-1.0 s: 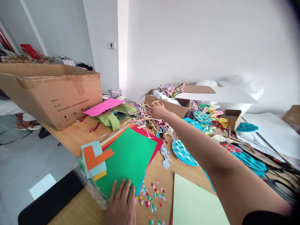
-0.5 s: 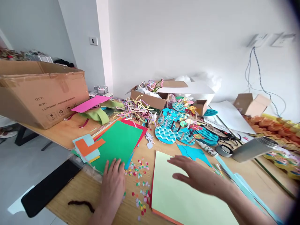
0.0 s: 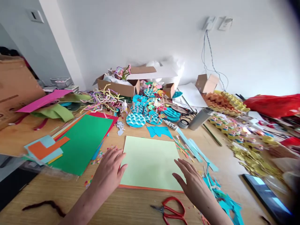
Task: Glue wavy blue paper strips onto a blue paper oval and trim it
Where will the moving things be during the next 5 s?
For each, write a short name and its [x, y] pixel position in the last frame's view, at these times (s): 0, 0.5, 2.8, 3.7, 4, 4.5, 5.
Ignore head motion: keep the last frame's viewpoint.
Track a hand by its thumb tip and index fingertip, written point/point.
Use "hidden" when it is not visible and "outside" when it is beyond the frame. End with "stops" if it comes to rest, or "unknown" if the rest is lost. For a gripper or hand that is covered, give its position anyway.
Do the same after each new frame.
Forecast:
left hand: [124, 163]/[126, 154] [142, 187]/[148, 163] [111, 182]/[117, 175] [108, 183]/[114, 175] [109, 183]/[115, 175] [120, 186]/[122, 171] [130, 200]/[132, 177]

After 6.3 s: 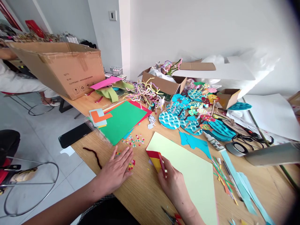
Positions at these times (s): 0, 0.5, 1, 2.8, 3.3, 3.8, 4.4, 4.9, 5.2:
stack of paper sheets with pale green top: [182, 174] [182, 174] [181, 173] [175, 170] [174, 168] stops
grey paper fish template: [151, 121] [151, 121] [151, 121] [151, 121] [151, 121] [151, 121] [151, 121] [161, 119] [163, 120]
left hand: [134, 174]/[137, 155] [138, 182]/[144, 163] [129, 183]/[137, 164] [150, 160]/[156, 151] [147, 164]/[155, 157] [165, 161]/[160, 161] [165, 165]/[166, 161] stops
right hand: [163, 170]/[159, 157] [163, 170]/[159, 158] [163, 171]/[157, 160] [195, 198]/[208, 185] unknown

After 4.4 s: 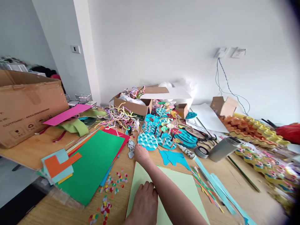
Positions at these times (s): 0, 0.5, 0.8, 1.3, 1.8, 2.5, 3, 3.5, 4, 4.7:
grey paper fish template: [132, 148] [140, 143] [142, 144] [176, 184] [180, 185] [180, 185] [184, 182] [189, 181] stops
slim pen with black tip: [210, 189] [210, 189] [210, 189] [210, 189] [210, 189] [210, 189] [210, 189] [210, 189] [210, 189] [215, 169]
left hand: [156, 202]/[156, 195] [157, 201]/[156, 196] [157, 200]/[156, 196] [153, 197]/[156, 200] [153, 196]/[156, 200] [151, 195]/[155, 199] [150, 194]/[154, 199] [151, 194]/[154, 200] [152, 194]/[154, 200] [158, 200]/[158, 202]
right hand: [132, 151]/[134, 148] [142, 148]/[140, 146] [148, 148]/[146, 146] [189, 190]/[183, 185] [201, 194]/[198, 188] [197, 197]/[196, 189] [189, 187]/[185, 184] outside outside [215, 173]/[216, 175]

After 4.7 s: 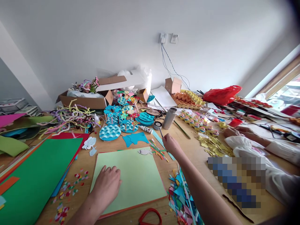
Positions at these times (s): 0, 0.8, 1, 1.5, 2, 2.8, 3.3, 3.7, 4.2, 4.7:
slim pen with black tip: [162, 136] [153, 115] [145, 129] [155, 147] [155, 147] [161, 126] [169, 119] [164, 120] [161, 140] [163, 142]
left hand: [118, 178]/[119, 180] [150, 165]/[148, 153] stops
right hand: [162, 138]/[162, 140] [147, 115]/[147, 120] [143, 133]/[145, 136] [156, 152]/[155, 156] [155, 152]/[155, 156] [160, 125]/[160, 122] [183, 115]/[168, 112] [162, 117]/[160, 114] [157, 135]/[157, 138] [161, 138]/[159, 140]

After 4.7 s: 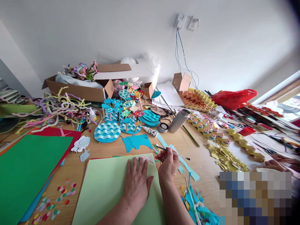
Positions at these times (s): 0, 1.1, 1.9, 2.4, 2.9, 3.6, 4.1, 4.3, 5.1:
slim pen with black tip: [173, 153] [166, 152] [166, 152] [163, 151] [160, 151] [150, 152] [148, 151] [148, 151] [145, 146]
right hand: [171, 147]/[167, 150] [163, 147]/[159, 151] [163, 148]/[160, 152] [160, 147]/[157, 152] [153, 148]/[152, 150] [143, 152]/[143, 154] [143, 151]/[143, 155] [142, 151]/[143, 154] [139, 147]/[141, 152]

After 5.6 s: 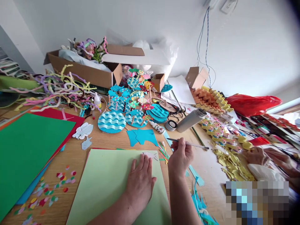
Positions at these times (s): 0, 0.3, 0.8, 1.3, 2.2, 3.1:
slim pen with black tip: [188, 144] [157, 142] [179, 142] [154, 142] stops
right hand: [184, 138]/[179, 143] [153, 140]/[153, 145] [173, 138]/[170, 142] [148, 142]/[148, 147] [145, 144]/[145, 149] [148, 142]/[149, 148]

